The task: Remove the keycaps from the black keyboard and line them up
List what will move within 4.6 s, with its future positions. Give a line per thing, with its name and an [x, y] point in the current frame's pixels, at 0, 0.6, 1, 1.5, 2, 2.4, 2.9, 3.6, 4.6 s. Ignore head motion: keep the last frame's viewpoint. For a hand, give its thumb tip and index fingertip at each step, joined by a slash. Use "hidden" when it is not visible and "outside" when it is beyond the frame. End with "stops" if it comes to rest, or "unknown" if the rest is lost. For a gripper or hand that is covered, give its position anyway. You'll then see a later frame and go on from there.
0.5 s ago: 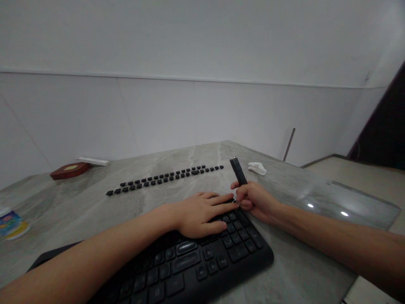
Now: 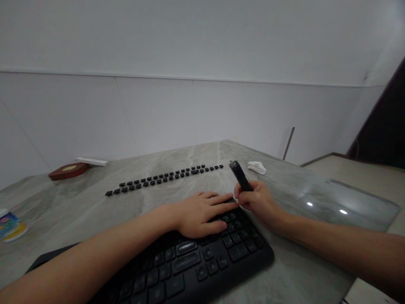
black keycap puller: [243, 181] [240, 196] [239, 203] [245, 181] [265, 171] [234, 208] [230, 165] [226, 157] [228, 156]
small black keycap: hidden hidden hidden hidden hidden hidden [222, 175] [226, 165] [226, 166]
left hand: [226, 230]/[241, 206] [226, 230]/[239, 209] [225, 230]/[240, 211] [227, 230]/[240, 207] [211, 205]/[226, 187] [201, 200]/[213, 198] stops
right hand: [240, 201]/[237, 198] [235, 205]/[241, 212] [236, 207]/[246, 217] [238, 200]/[238, 201] [238, 172]/[236, 185] [220, 205]/[229, 209] [221, 169]/[224, 176] [224, 161]/[225, 158] [226, 161]/[225, 163]

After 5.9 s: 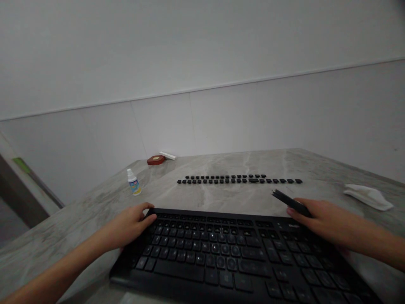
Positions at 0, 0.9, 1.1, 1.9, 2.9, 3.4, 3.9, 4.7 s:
black keycap puller: [293, 204] [203, 187] [194, 204] [190, 226] [191, 251] [191, 247] [188, 253] [192, 245]
black keyboard: [237, 255] [260, 258] [257, 256] stops
left hand: [156, 214]/[155, 210] [176, 209]/[177, 213] [169, 215]/[169, 221] [164, 236]/[163, 241] [163, 236]/[158, 243] [161, 234]/[159, 240] [163, 232]/[160, 236] [166, 227]/[164, 232]
right hand: [285, 209]/[289, 213] [179, 200]/[192, 214] [171, 212]/[178, 223] [173, 233]/[169, 229] [170, 238]/[166, 233] [172, 234]/[169, 229] [173, 236]/[174, 232] [179, 244]/[169, 236]

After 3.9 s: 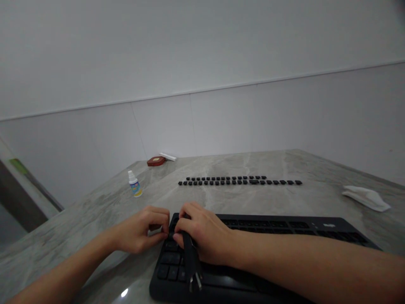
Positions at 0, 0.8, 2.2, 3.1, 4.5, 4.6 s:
black keycap puller: [190, 256] [195, 248] [190, 204] [194, 233] [194, 227] [194, 226]
left hand: [165, 234]/[162, 239] [168, 229]/[166, 235] [177, 228]/[170, 226] [168, 235]/[164, 236] [171, 228]/[172, 232] [171, 228]/[173, 231]
right hand: [175, 238]/[177, 234] [182, 246]/[172, 239] [181, 223]/[190, 237] [178, 235]/[176, 231] [177, 231]/[175, 238] [177, 232]/[174, 238]

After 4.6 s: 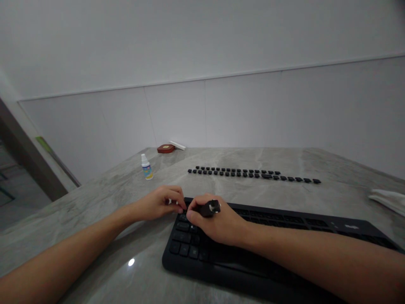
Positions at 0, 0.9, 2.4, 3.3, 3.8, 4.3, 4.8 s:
black keycap puller: [206, 210] [197, 195] [191, 204] [188, 204] [200, 195] [198, 197] [205, 212]
left hand: [183, 210]/[184, 213] [189, 212]/[189, 218] [187, 220]/[186, 226] [188, 220]/[183, 222] [193, 221]/[195, 224] [191, 222]/[194, 222] [183, 202]/[188, 197]
right hand: [190, 214]/[187, 219] [186, 211]/[191, 222] [182, 221]/[195, 226] [183, 219]/[194, 224] [194, 214]/[204, 218] [194, 214]/[204, 218] [197, 214]/[213, 222]

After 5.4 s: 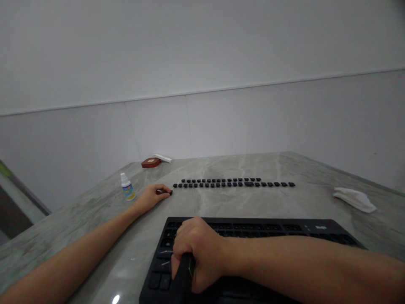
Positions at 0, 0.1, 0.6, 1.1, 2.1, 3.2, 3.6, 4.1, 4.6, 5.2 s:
black keycap puller: [184, 275] [182, 278] [184, 284] [181, 286] [181, 230] [186, 247] [189, 271] [202, 260] [200, 275] [199, 285]
left hand: [170, 195]/[170, 194] [170, 195]/[171, 193] [170, 194]/[171, 186] [170, 193]/[172, 186] [166, 188]/[170, 183] [170, 248]/[170, 251] [171, 245]/[175, 250] [171, 245]/[174, 250] [170, 244]/[174, 246] [169, 246]/[171, 251]
right hand: [174, 281]/[179, 277] [175, 286]/[179, 280] outside/[186, 282] [174, 302]/[179, 285] [175, 236]/[192, 242] [181, 249]/[175, 243] [190, 259]/[178, 253] [182, 258]/[175, 239] [188, 256]/[173, 247] [186, 259]/[172, 248]

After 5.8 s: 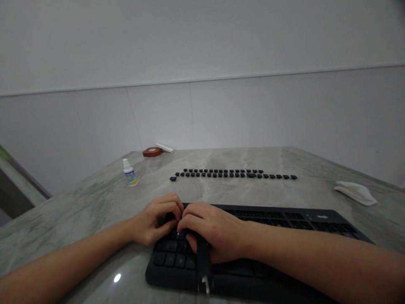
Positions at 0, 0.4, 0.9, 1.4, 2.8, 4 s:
black keycap puller: [203, 258] [204, 250] [204, 228] [202, 241] [198, 230] [204, 207]
right hand: [192, 240]/[180, 235] [192, 237]/[182, 233] [196, 231]/[184, 224] [197, 234]/[183, 231] [196, 232]/[188, 235] [194, 227]/[185, 233]

